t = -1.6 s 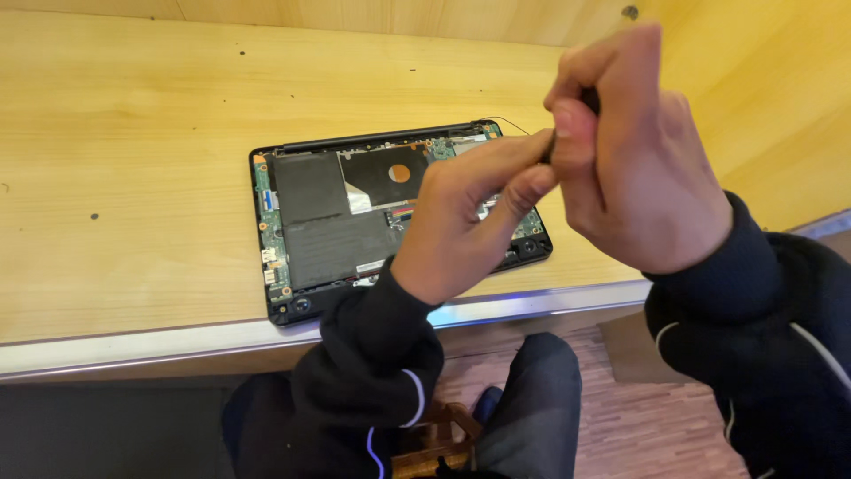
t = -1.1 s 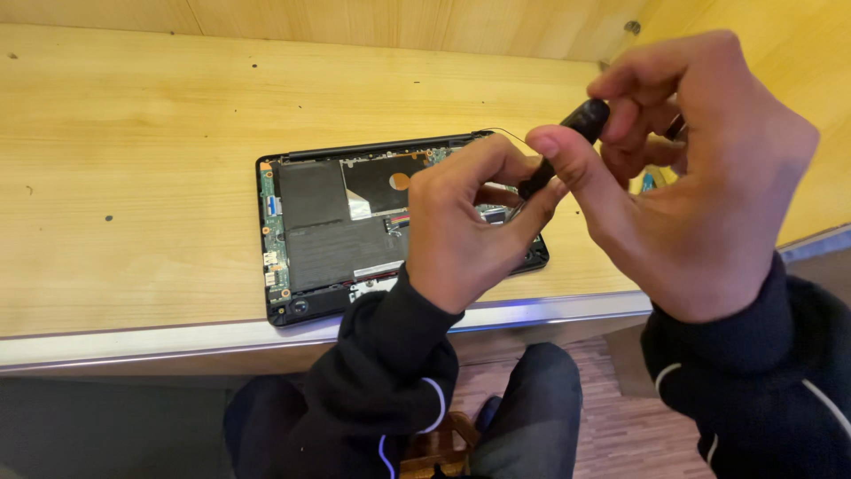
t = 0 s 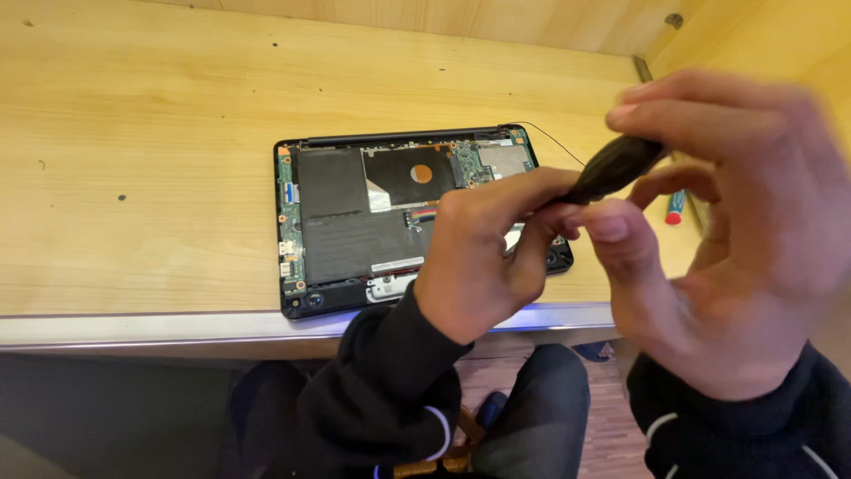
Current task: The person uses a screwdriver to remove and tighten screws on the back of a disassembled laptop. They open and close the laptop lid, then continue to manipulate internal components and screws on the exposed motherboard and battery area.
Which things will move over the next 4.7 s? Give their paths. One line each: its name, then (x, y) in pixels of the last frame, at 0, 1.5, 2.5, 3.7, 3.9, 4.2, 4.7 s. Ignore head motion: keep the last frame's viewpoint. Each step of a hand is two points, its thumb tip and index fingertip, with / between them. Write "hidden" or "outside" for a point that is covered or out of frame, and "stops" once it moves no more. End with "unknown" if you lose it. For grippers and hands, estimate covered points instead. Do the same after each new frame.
long black-handled screwdriver: (580, 193) (783, 156) (635, 467) (637, 246) (642, 252) (634, 232) (634, 232)
opened black laptop: (422, 220) (422, 220) (416, 230) (422, 225) (426, 225) (440, 232) (421, 240)
flat black laptop battery: (356, 239) (356, 239) (356, 239) (361, 243) (364, 243) (368, 247) (353, 280)
left hand: (549, 211)/(593, 193) (388, 208)/(387, 190) (521, 310)/(531, 289) (369, 179)/(320, 158) (368, 163)/(326, 157) (355, 148)/(334, 160) (288, 227)/(242, 189)
right hand: (593, 195)/(633, 109) outside outside/(605, 468) (651, 275)/(655, 241) (651, 280)/(664, 244) (643, 275)/(678, 244) (450, 307)/(457, 260)

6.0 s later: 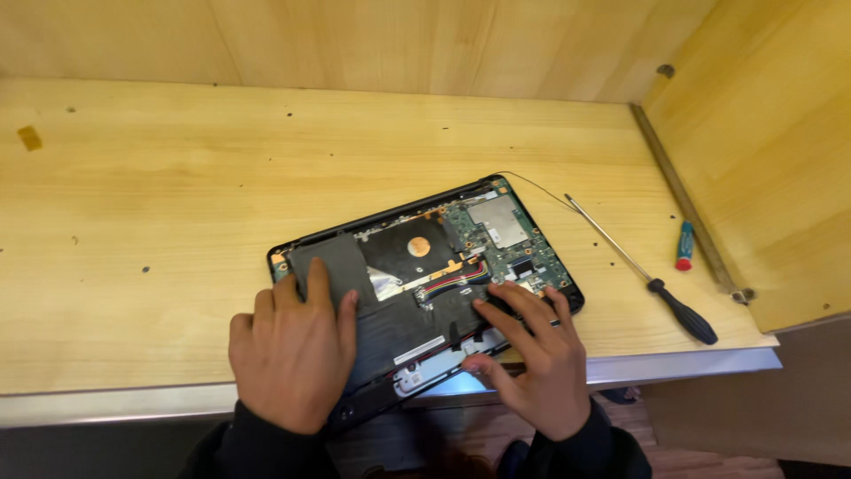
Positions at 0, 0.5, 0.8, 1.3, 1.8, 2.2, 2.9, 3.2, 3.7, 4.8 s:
long black-handled screwdriver: (650, 281) (650, 281) (650, 281) (650, 281) (650, 281) (650, 281) (652, 285) (648, 282) (660, 261) (565, 407)
opened black laptop: (425, 293) (419, 282) (417, 270) (417, 275) (417, 282) (417, 281) (416, 278) (414, 278) (406, 279) (406, 279)
flat black laptop battery: (379, 323) (378, 319) (361, 292) (353, 288) stops
tiny black screw: (596, 245) (596, 245) (596, 245) (596, 245) (596, 245) (596, 245) (596, 245) (596, 245) hidden (422, 383)
left hand: (352, 294)/(314, 264) (414, 407)/(364, 309) (354, 370)/(350, 276) (365, 366)/(351, 283) (365, 372)/(347, 293) (369, 373)/(345, 295) (365, 371)/(345, 291) (364, 371)/(344, 291) (602, 282)/(603, 271) (393, 375)/(407, 372)
right hand: (464, 357)/(477, 304) (542, 324)/(562, 277) (550, 334)/(563, 295) (541, 341)/(556, 306) (538, 348)/(552, 314) (549, 355)/(557, 314) (693, 341)/(710, 311) (680, 322)/(691, 300) (687, 299)/(694, 295) (589, 437)/(582, 416)

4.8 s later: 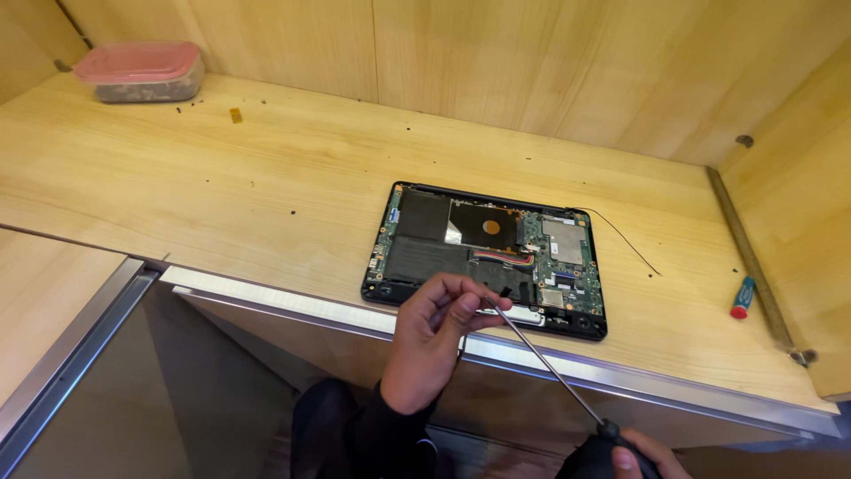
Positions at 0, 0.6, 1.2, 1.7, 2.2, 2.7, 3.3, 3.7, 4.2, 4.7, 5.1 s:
long black-handled screwdriver: (601, 424) (584, 420) (531, 406) (538, 389) (586, 285) (556, 205) (494, 167) (490, 165) (481, 166) (416, 132) (400, 119)
opened black laptop: (487, 258) (487, 258) (487, 258) (487, 258) (474, 252) (475, 251) (466, 248) (462, 246) stops
tiny black screw: (495, 306) (436, 300) (397, 289) (440, 285) (438, 217) (414, 217) (386, 232) (384, 231) (381, 231) hidden hidden
left hand: (474, 295)/(483, 301) (424, 287)/(433, 299) (386, 282)/(396, 291) (347, 262)/(363, 264) (363, 274)/(366, 250) (399, 300)/(381, 248) (396, 298)/(375, 247) (394, 298)/(373, 246) (393, 297)/(372, 246) (375, 119)/(352, 79) (351, 97)/(347, 90)
right hand: (622, 451)/(618, 434) (589, 440)/(590, 437) (560, 438)/(555, 417) (560, 421)/(554, 400) (610, 300)/(615, 291) (585, 171)/(576, 192) (495, 110)/(496, 131) (487, 108)/(491, 129) (472, 112)/(479, 130) (390, 133)/(391, 128) (374, 123)/(364, 89)

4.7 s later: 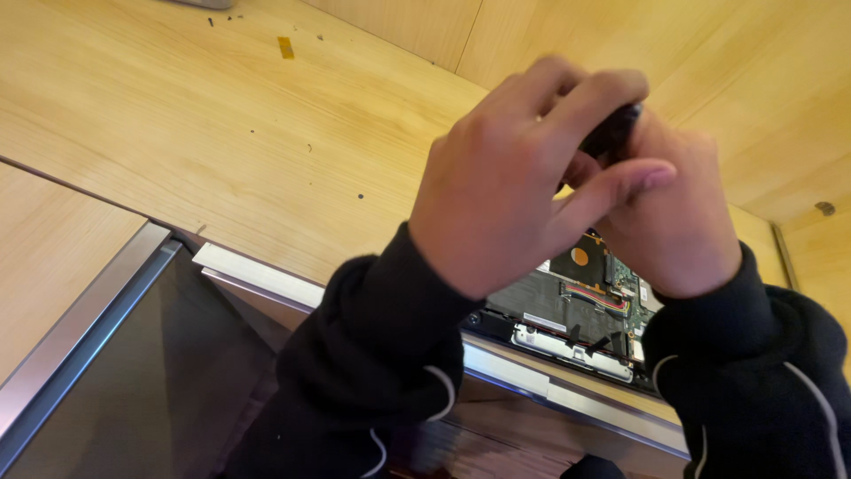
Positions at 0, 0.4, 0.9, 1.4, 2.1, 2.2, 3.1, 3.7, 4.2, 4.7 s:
long black-handled screwdriver: (592, 153) (598, 136) hidden hidden hidden hidden hidden hidden (615, 129) (635, 143)
left hand: (667, 168)/(636, 95) (624, 121)/(631, 112) (640, 154)/(675, 78) (607, 143)/(663, 66) (625, 123)/(618, 133) (590, 144)/(656, 124) (595, 145)/(698, 39) (605, 144)/(637, 114) (622, 144)/(623, 61) (700, 183)/(621, 143)
right hand: (571, 151)/(570, 144) (587, 145)/(581, 92) (567, 182)/(584, 187) (571, 168)/(563, 139) (563, 161)/(580, 166) (567, 178)/(575, 167) (563, 171)/(573, 120) (579, 176)/(569, 126) (600, 147)/(570, 195) (575, 199)/(574, 194)

